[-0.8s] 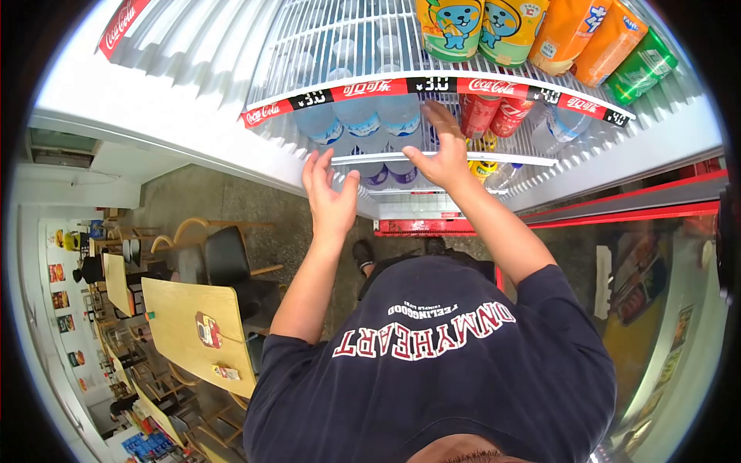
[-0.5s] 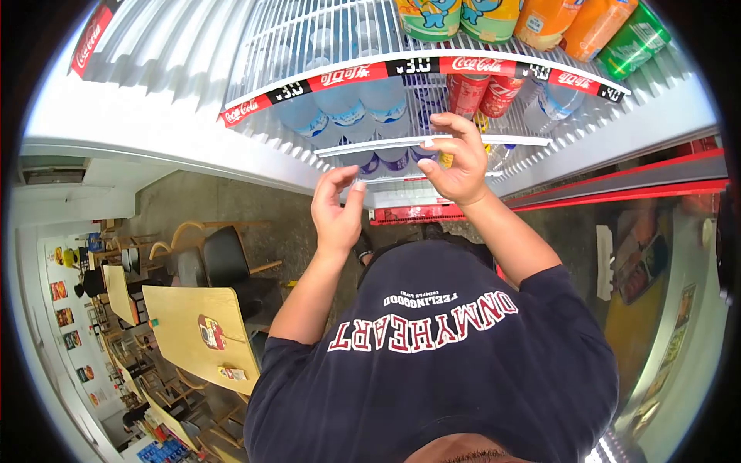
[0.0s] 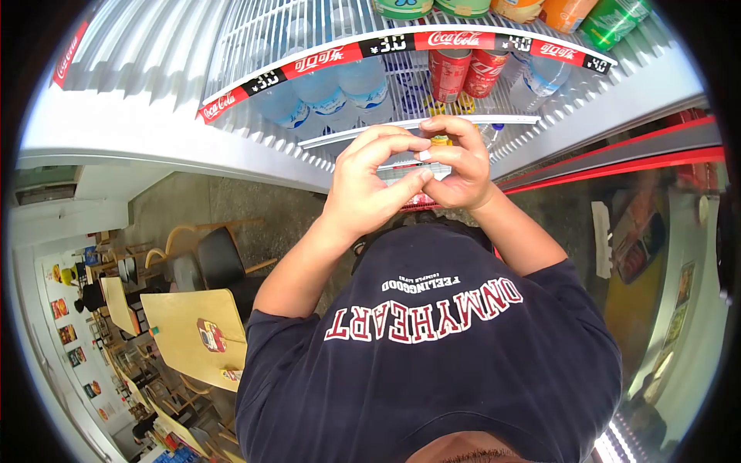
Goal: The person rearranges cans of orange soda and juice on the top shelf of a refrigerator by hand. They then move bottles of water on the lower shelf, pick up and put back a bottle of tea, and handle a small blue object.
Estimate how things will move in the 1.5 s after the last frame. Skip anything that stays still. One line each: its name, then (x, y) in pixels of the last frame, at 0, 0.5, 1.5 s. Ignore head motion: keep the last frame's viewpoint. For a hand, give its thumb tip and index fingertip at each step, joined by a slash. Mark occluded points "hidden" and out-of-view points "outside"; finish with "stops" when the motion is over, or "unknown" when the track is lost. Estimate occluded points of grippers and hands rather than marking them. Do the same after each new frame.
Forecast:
small pale blue scrap: (424, 155) (425, 158) (396, 141)
left hand: (422, 175)/(421, 145) (425, 159)/(430, 150) (387, 156)/(394, 139)
right hand: (412, 173)/(422, 152) (430, 187)/(439, 163) (403, 146)/(398, 144)

